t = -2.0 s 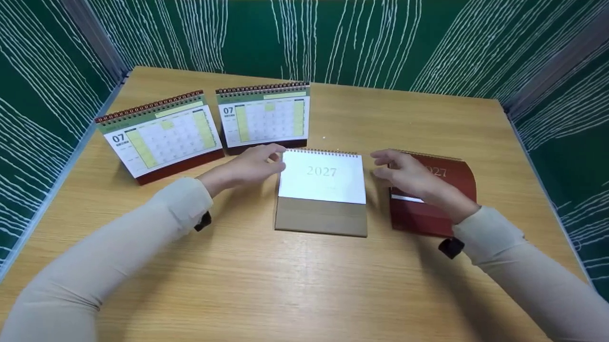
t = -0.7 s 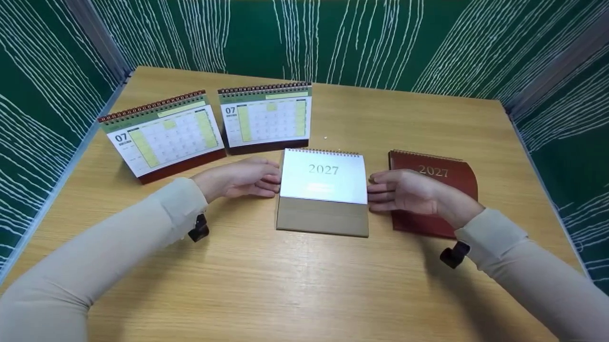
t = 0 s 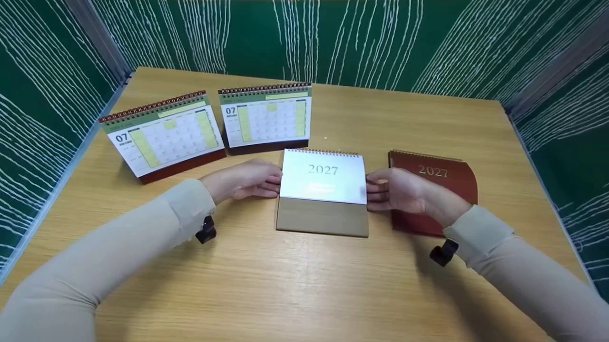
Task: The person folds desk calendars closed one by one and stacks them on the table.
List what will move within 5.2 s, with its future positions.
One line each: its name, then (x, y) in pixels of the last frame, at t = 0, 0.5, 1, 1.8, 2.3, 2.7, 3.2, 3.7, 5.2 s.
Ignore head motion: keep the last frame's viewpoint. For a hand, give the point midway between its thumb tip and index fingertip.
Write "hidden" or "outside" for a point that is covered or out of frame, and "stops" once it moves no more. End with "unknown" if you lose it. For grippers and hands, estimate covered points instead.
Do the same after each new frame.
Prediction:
white 2027 desk calendar with tan base: (323, 191) (322, 192) (325, 190) (333, 181) (355, 171) (385, 169) (424, 174) (439, 182) (438, 192)
left hand: (295, 173) (296, 175) (300, 174) (305, 164) (324, 153) (353, 153) (391, 159) (406, 168) (408, 177)
right hand: (378, 178) (377, 179) (374, 179) (383, 170) (404, 158) (434, 156) (472, 161) (489, 170) (487, 180)

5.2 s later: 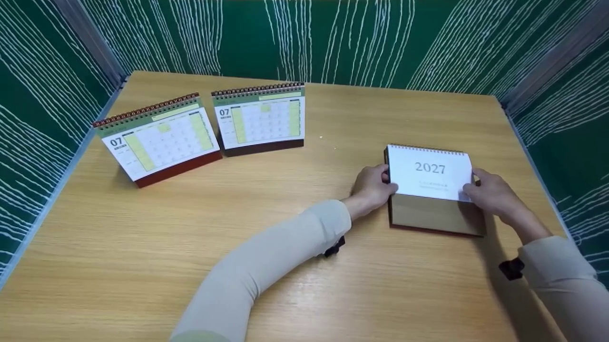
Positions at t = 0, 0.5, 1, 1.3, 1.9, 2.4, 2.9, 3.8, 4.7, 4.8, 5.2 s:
left hand: (404, 174) (404, 175) (402, 174) (403, 174) (384, 168) (330, 147) (272, 134) (234, 127) stops
right hand: (483, 175) (483, 177) (483, 178) (483, 178) (482, 164) (463, 149) (432, 135) (369, 121) (324, 105) (322, 103) (313, 98)

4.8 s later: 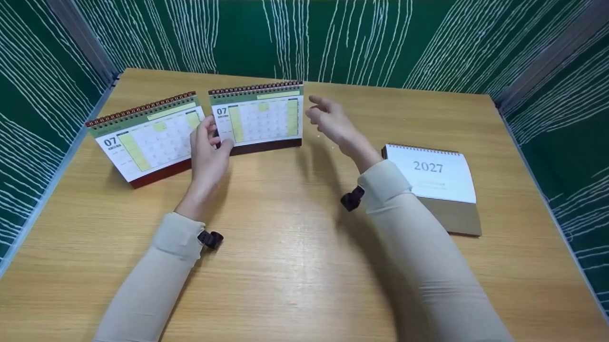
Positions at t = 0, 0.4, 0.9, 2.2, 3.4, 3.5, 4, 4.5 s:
right hand: (321, 102) (311, 97) (313, 88) (310, 72) (314, 53) (315, 53) (319, 56) (319, 68)

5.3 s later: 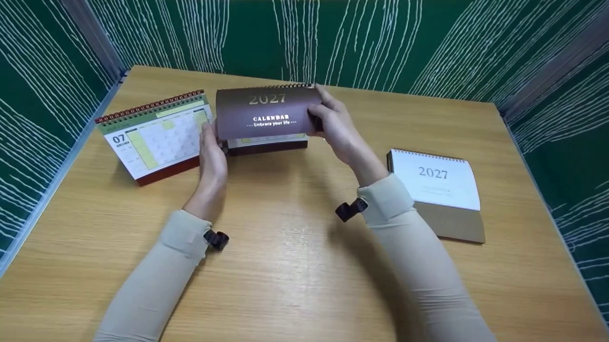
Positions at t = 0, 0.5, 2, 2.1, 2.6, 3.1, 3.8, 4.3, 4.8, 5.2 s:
dark brown 2027 desk calendar: (268, 118) (268, 120) (268, 119) (268, 119) (269, 120) (270, 124) (275, 131) (282, 133) (308, 143) (335, 155)
left hand: (220, 117) (224, 115) (235, 117) (235, 117) (237, 118) (236, 117) (241, 119) (247, 119) (273, 126) (303, 133)
right hand: (327, 91) (326, 100) (321, 109) (321, 110) (322, 109) (327, 105) (331, 108) (339, 109) (366, 122) (392, 138)

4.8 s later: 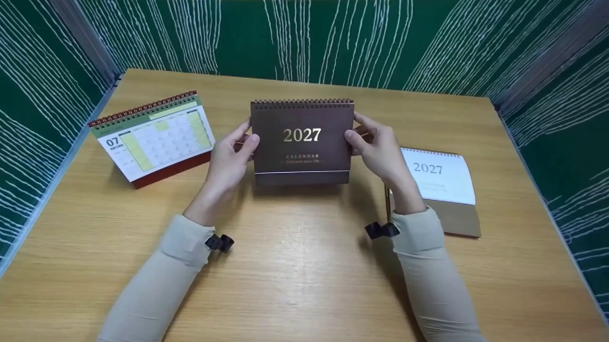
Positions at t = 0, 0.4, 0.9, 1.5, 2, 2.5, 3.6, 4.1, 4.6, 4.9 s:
dark brown 2027 desk calendar: (302, 142) (329, 152) (330, 159) (328, 161) (326, 163) (326, 163) (324, 164) stops
left hand: (267, 125) (296, 131) (299, 137) (299, 138) (300, 141) (300, 141) (297, 142) (297, 144) (302, 146) (301, 147)
right hand: (359, 119) (385, 134) (384, 142) (382, 141) (377, 141) (376, 141) (376, 143) (376, 145) stops

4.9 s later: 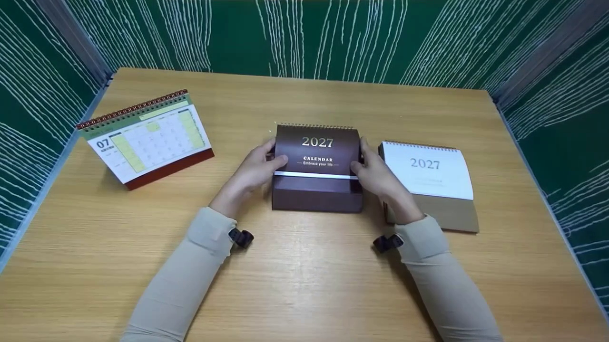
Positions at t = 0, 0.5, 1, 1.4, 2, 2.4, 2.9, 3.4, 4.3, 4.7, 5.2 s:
left hand: (296, 144) (296, 145) (296, 145) (295, 144) (296, 144) (298, 140) (308, 137) (313, 140) (315, 150) stops

